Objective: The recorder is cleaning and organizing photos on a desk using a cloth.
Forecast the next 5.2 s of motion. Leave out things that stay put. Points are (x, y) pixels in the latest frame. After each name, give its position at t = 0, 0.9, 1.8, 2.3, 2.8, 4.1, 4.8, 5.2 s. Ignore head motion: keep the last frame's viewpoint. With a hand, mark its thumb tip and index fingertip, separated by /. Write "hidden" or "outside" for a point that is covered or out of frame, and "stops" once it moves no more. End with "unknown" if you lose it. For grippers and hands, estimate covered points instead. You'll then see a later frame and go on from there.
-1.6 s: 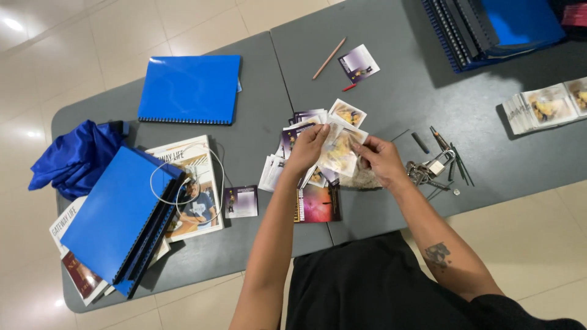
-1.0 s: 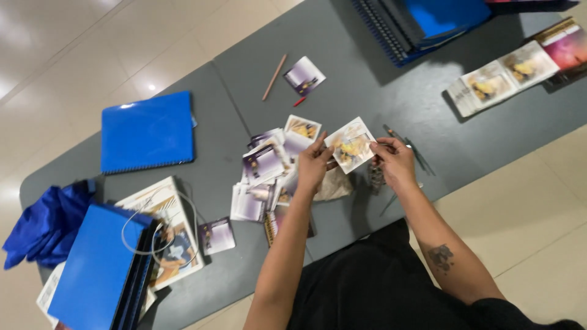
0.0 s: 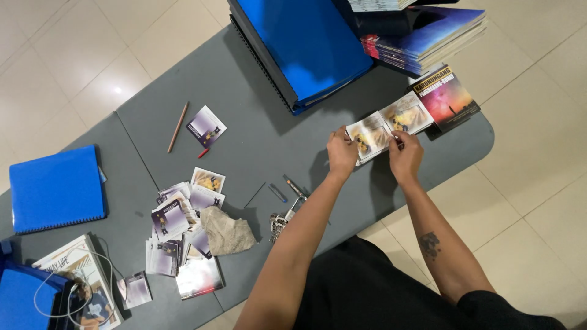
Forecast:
beige cloth: (226, 232) (226, 232) (231, 214) (219, 237) (186, 243) (187, 232) (215, 224) (253, 227)
photo card with yellow picture and purple back: (370, 137) (372, 121) stops
photo card with yellow picture and purple back: (164, 257) (164, 257) (155, 251) (165, 253) (146, 261) hidden (167, 226) (177, 232)
left hand: (351, 141)/(345, 125) (300, 146)/(291, 138) (177, 244)/(158, 249) (173, 242)/(175, 234) (168, 247)/(169, 231) (146, 251)/(176, 222) (162, 218)/(170, 203) (168, 214)/(174, 202)
right hand: (390, 138)/(393, 132) (323, 151)/(324, 142) (238, 225)/(229, 199) (218, 226)/(218, 203) (188, 244)/(183, 219) (175, 249)/(180, 216) (201, 249)/(192, 208) (204, 225)/(183, 228)

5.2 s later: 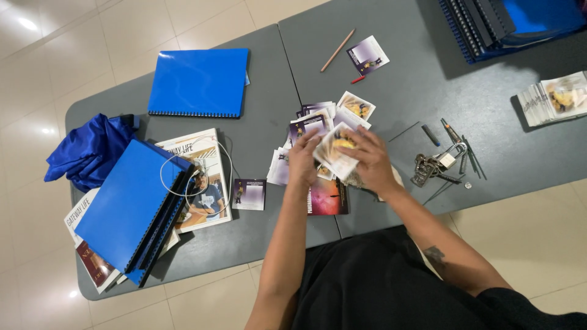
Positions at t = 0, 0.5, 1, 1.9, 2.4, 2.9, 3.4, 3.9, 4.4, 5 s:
beige cloth: (393, 178) (369, 179) (356, 173) (356, 173) (356, 173) (356, 173) (348, 162) (375, 176) (332, 154) (347, 168)
photo card with yellow picture and purple back: (339, 150) (368, 140) (522, 116) outside outside (563, 92) stops
photo card with yellow picture and purple back: hidden (288, 171) (288, 171) (288, 171) (288, 171) (288, 171) (294, 165) (298, 153) (321, 171) (336, 171)
left hand: (316, 137)/(319, 130) (346, 142)/(344, 136) (467, 135)/(460, 132) (527, 121)/(518, 119) (532, 122)/(516, 120) (445, 116)/(435, 116) (293, 149)/(281, 151) (289, 167)/(284, 165) (316, 158)/(323, 149) (332, 164)/(343, 156)
right hand: (355, 155)/(339, 151) (402, 142)/(379, 144) (508, 136)/(507, 135) (567, 119)/(576, 113) (572, 121)/(585, 113) (477, 115)/(482, 105) (347, 187)/(342, 151) (366, 161)/(371, 162) (327, 161)/(335, 147) (343, 153)/(354, 135)

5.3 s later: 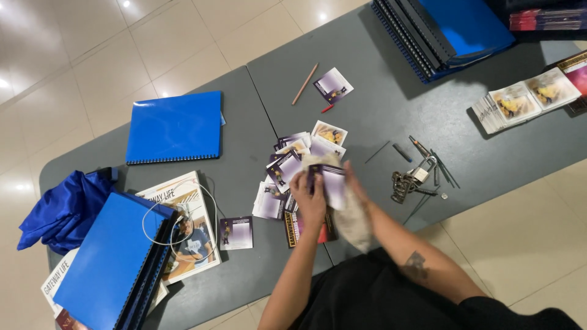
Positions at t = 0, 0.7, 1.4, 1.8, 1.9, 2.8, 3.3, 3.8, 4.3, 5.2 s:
beige cloth: (349, 213) (332, 182) (347, 196) (350, 171) (350, 171) (350, 171) (350, 171) (350, 171) (350, 171) (339, 182)
photo card with yellow picture and purple back: (328, 186) (318, 167) (308, 149) (355, 127) (361, 123) (505, 99) (509, 98) (518, 95) (527, 76) (527, 76)
photo card with yellow picture and purple back: (285, 171) (285, 171) (285, 171) (285, 171) (285, 171) (285, 171) (285, 171) (285, 171) (285, 171) (279, 157)
left hand: (318, 178)/(308, 171) (318, 181)/(326, 175) (317, 156)/(279, 135) (331, 146)/(320, 134) (349, 139)/(340, 129) (483, 107)/(473, 102) (486, 107)/(474, 103) (494, 110)/(473, 93) (442, 107)/(425, 97) (295, 169)/(290, 166)
right hand: (347, 160)/(316, 172) (323, 174)/(321, 189) (330, 158)/(323, 154) (368, 138)/(365, 131) (374, 138)/(374, 128) (519, 113)/(519, 111) (521, 108)/(525, 104) (538, 106)/(546, 100) (452, 103)/(454, 95) (332, 177)/(330, 157)

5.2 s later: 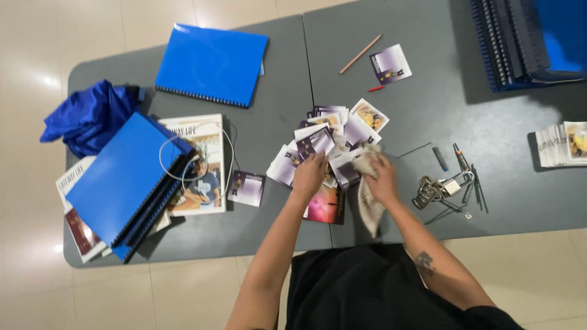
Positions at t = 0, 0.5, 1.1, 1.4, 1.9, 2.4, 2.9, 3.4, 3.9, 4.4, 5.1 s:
beige cloth: (369, 188) (345, 180) (373, 197) (358, 206) (364, 211) (382, 168) (375, 179) stops
photo card with yellow picture and purple back: (315, 144) (332, 157) (357, 177) (352, 171) (343, 162) (342, 142) (366, 137) (417, 147) (541, 149) (558, 143) (571, 140)
left hand: (327, 160)/(322, 154) (340, 163)/(356, 166) (351, 167)/(361, 167) (344, 161)/(336, 146) (350, 163)/(335, 145) (332, 137)/(332, 129) (355, 136)/(354, 127) (394, 144)/(392, 145) (510, 151)/(502, 150) (532, 146)/(527, 145) (543, 137)/(530, 141)
right hand: (362, 177)/(366, 156) (348, 166)/(350, 149) (381, 147)/(362, 153) (358, 156)/(348, 153) (347, 168)/(341, 161) (381, 147)/(384, 142) (377, 156)/(376, 147) (424, 160)/(422, 155) (555, 159)/(557, 152) (570, 150)/(579, 142) (576, 143)/outside

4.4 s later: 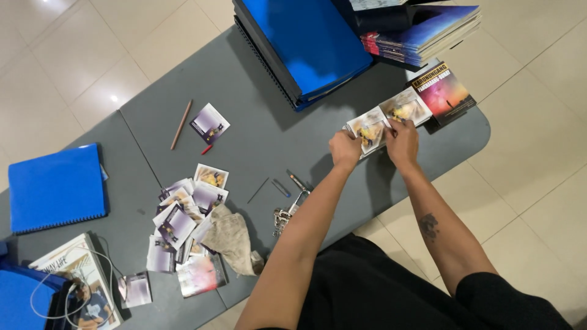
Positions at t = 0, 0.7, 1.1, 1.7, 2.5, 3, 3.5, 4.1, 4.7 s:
beige cloth: (231, 238) (231, 238) (231, 238) (238, 242) (212, 238) (178, 261) (189, 252) (210, 218) (232, 224)
photo card with yellow picture and purple back: (370, 131) (371, 129) (348, 140) stops
photo card with yellow picture and purple back: (175, 225) (175, 225) (175, 225) (176, 227) (196, 245) (184, 246) (171, 248) stops
left hand: (358, 139)/(356, 138) (357, 131)/(353, 137) (244, 169)/(244, 170) (206, 228)/(193, 219) (198, 232)/(224, 220) (164, 238)/(179, 212) (197, 225)/(187, 211) (204, 236)/(203, 229) (191, 233)/(193, 220)
right hand: (386, 128)/(389, 119) (380, 126)/(383, 115) (276, 177)/(272, 165) (246, 235)/(227, 217) (207, 210)/(217, 211) (180, 255)/(192, 231) (187, 247)/(193, 228) (210, 219)/(218, 205) (224, 193)/(235, 184)

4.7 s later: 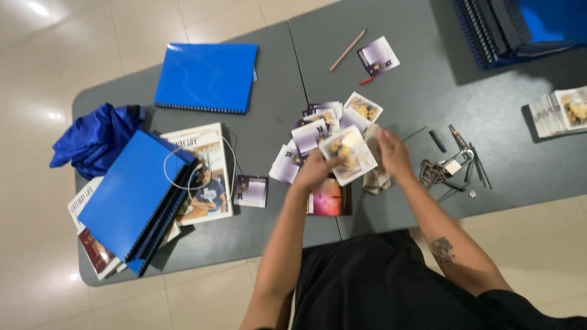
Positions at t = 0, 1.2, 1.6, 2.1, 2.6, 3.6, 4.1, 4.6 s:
beige cloth: (376, 165) (374, 151) (374, 151) (374, 151) (374, 151) (374, 151) (354, 155) (356, 155)
photo card with yellow picture and purple back: (349, 155) (485, 115) outside outside outside outside hidden hidden
photo card with yellow picture and purple back: (309, 136) (309, 136) (309, 136) (309, 136) (309, 136) (309, 136) (309, 136) (295, 147)
left hand: (342, 156)/(342, 146) (440, 118)/(438, 116) (543, 119)/(533, 117) (546, 119)/(541, 117) (550, 121)/(538, 118) (313, 149)/(299, 136) (313, 169)/(300, 160) (307, 165)/(303, 160)
right hand: (379, 132)/(382, 131) (482, 136)/(478, 130) outside outside (586, 123)/outside (374, 153)/(375, 130) (340, 165)/(346, 143) (365, 143)/(372, 131)

